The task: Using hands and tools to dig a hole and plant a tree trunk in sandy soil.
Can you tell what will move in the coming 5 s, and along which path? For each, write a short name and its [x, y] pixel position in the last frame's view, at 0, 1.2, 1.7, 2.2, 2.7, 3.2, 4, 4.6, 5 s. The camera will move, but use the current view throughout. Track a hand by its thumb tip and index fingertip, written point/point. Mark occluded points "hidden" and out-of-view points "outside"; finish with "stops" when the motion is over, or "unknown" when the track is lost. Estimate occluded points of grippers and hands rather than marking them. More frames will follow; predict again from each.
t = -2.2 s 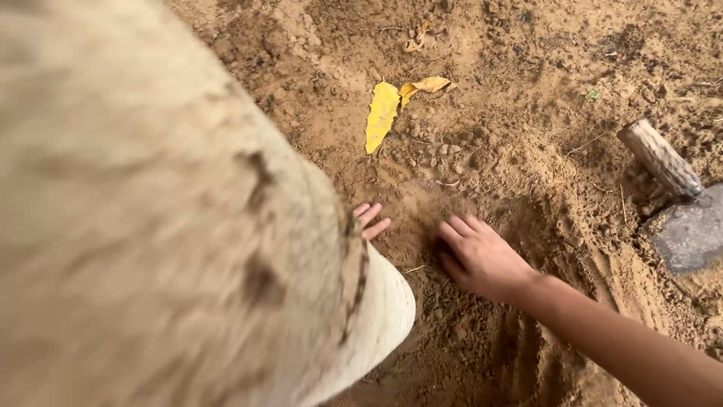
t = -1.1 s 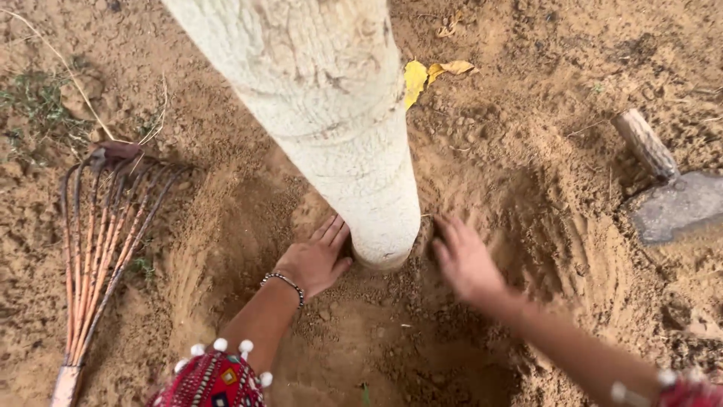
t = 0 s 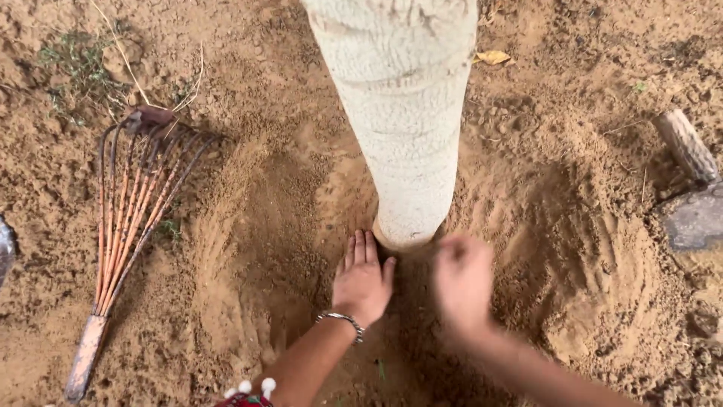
left hand: [394, 258]/[364, 231] [328, 238]/[363, 228] [316, 235]/[339, 220] [324, 266]/[348, 237] [316, 218]/[323, 181] [274, 160]/[253, 131] [248, 161]/[250, 143] [288, 152]/[274, 117] [302, 131]/[294, 99]
right hand: [442, 260]/[440, 247] [436, 353]/[377, 307] [364, 292]/[353, 248] [349, 293]/[370, 250] [328, 233]/[344, 200] [290, 171]/[317, 151] [252, 200]/[270, 180] [324, 142]/[357, 120] [336, 156]/[346, 137]

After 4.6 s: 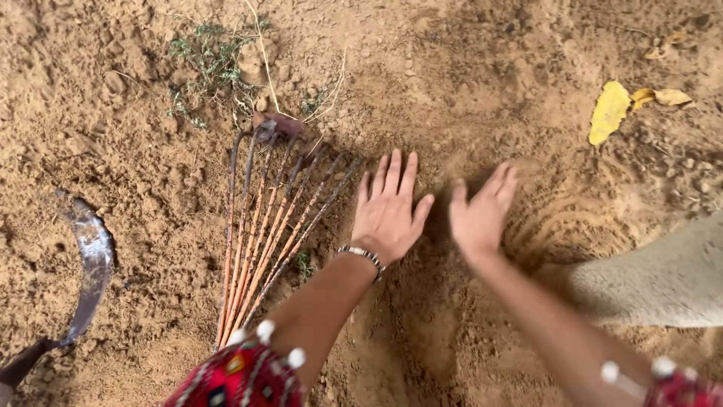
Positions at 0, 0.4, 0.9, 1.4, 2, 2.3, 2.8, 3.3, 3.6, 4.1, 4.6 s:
left hand: [430, 194]/[411, 151] [439, 168]/[426, 130] [433, 167]/[421, 130] [432, 179]/[419, 138] [359, 195]/[355, 176] [373, 227]/[346, 199] [370, 210]/[352, 179] [353, 241]/[352, 199] [382, 253]/[364, 211] [458, 314]/[464, 310] [673, 375]/[650, 371]
right hand: [461, 184]/[503, 162] [478, 202]/[492, 181] [465, 168]/[487, 148] [455, 191]/[454, 181] [382, 205]/[376, 183] [429, 222]/[444, 193] [408, 201]/[421, 168] [378, 279]/[381, 232] [428, 251]/[437, 221] [508, 350]/[510, 340] [689, 325]/[682, 316]

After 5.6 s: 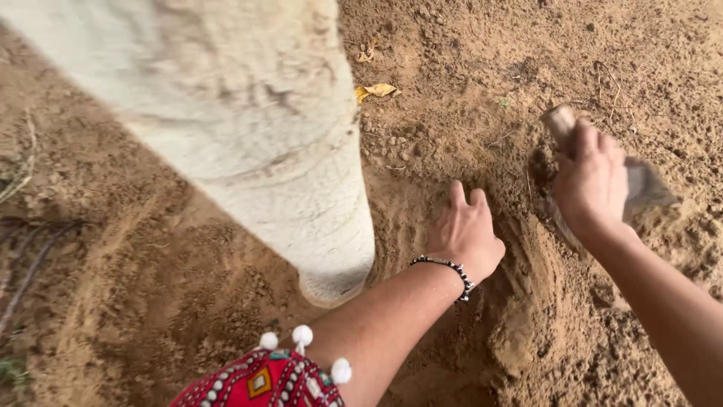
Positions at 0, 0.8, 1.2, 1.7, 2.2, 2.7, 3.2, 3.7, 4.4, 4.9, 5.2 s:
wooden-handled hand hoe: [616, 172] [476, 354] outside outside [55, 368] [122, 341] [66, 304] [57, 319] [54, 372] [0, 406] [20, 352]
left hand: [474, 249]/[469, 203] [413, 372]/[410, 282] [270, 381]/[282, 353] [202, 353]/[206, 339] [150, 339]/[139, 281] [146, 345]/[114, 272] [154, 343]/[121, 272] [160, 342]/[132, 272] [177, 374]/[153, 278] [141, 339]/[125, 267] [136, 329]/[130, 256]
right hand: [569, 163]/[582, 122] [453, 313]/[528, 291] outside/[296, 348] [184, 401]/[198, 366] [152, 321]/[196, 305] [200, 303]/[205, 301] [156, 272]/[165, 264] [148, 266]/[163, 256] [153, 231]/[149, 265] [144, 280]/[131, 306] [133, 217]/[123, 254]

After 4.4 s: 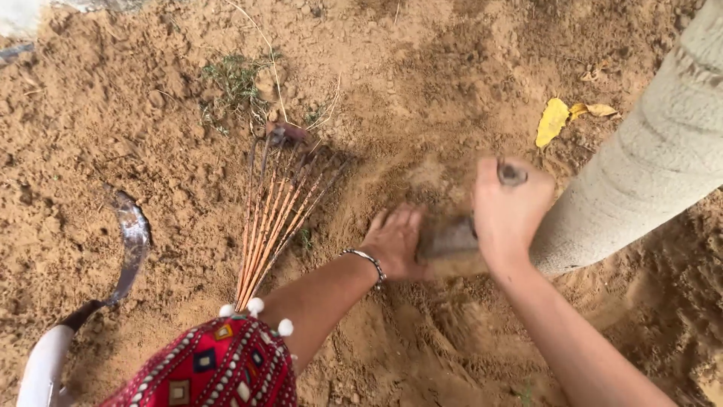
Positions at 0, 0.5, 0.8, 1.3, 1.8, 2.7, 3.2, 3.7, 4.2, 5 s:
wooden-handled hand hoe: [465, 228] [450, 235] [456, 209] [461, 249] [450, 219] [463, 257] [448, 214] [450, 242] [456, 251] [493, 288]
left hand: [433, 279]/[422, 207] [402, 247]/[400, 194] [403, 238]/[407, 187] [395, 231]/[400, 190] [409, 206]/[398, 188] [405, 183]/[400, 185] [412, 186]/[405, 179] [417, 198]/[408, 192] [421, 196]/[411, 196] [426, 204]/[414, 204]
right hand: [492, 167]/[483, 189] [471, 199]/[468, 212] [487, 153]/[478, 175] [489, 201]/[485, 219] [480, 173]/[468, 198] [487, 206]/[478, 223] [472, 159]/[462, 180] [462, 184]/[468, 198] [473, 194]/[486, 205] [484, 224]/[492, 242]

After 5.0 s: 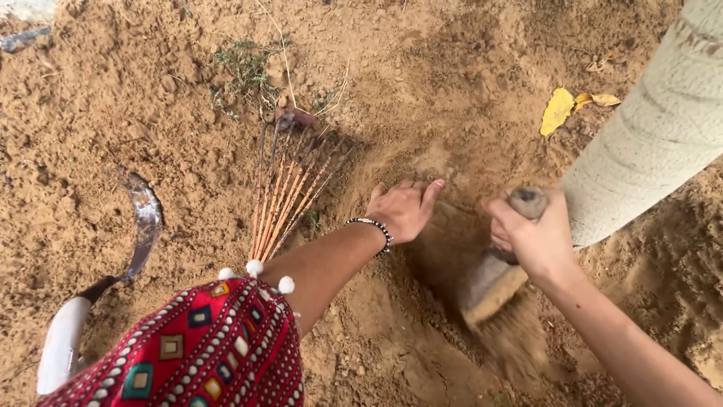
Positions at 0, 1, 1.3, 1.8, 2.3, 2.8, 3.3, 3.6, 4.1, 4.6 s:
wooden-handled hand hoe: [502, 262] [461, 232] [503, 263] [449, 233] [447, 229] [453, 236] [473, 222] [480, 225] [504, 246] [506, 232]
left hand: [437, 183]/[424, 185] [446, 185]/[438, 187] [445, 188]/[430, 187] [446, 190]/[441, 188] [437, 206]/[424, 214] [433, 223]/[423, 211] [418, 256]/[423, 219] [448, 258]/[435, 228] [468, 241]/[444, 214] [445, 225]/[423, 214]
right hand: [494, 201]/[502, 218] [478, 194]/[485, 210] [503, 207]/[514, 226] [453, 192]/[456, 200] [438, 207]/[453, 212] [461, 227]/[461, 230] [447, 180]/[463, 197] [449, 193]/[468, 209] [481, 194]/[494, 205] [494, 191]/[509, 210]

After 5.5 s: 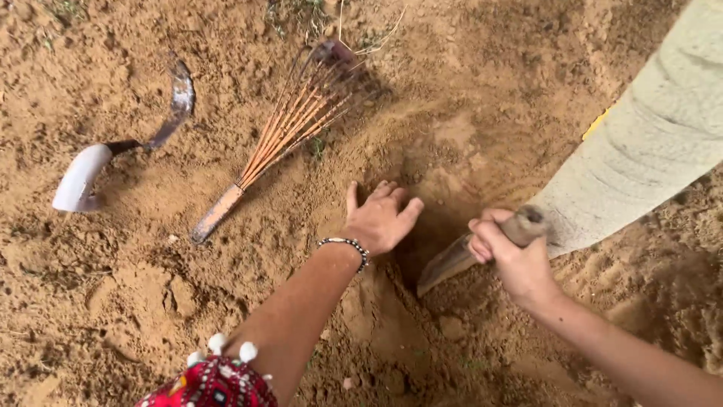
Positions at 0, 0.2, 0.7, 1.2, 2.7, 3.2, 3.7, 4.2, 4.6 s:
wooden-handled hand hoe: [469, 251] [458, 248] [509, 301] [451, 249] [460, 265] [528, 305] [470, 260] [494, 290] [482, 257]
left hand: [420, 202]/[402, 189] [427, 202]/[413, 189] [433, 203]/[421, 189] [420, 197]/[416, 186] [421, 190]/[412, 191] [415, 190]/[406, 191] [410, 189]/[409, 183] [422, 244]/[421, 219] [424, 331]/[427, 272]
right hand: [477, 222]/[490, 245] [462, 213]/[477, 237] [482, 269]/[501, 278] [450, 223]/[458, 248] [460, 229]/[477, 258] [493, 267]/[512, 271] [470, 227]/[479, 254] [448, 214]/[461, 226] [449, 177]/[460, 185]

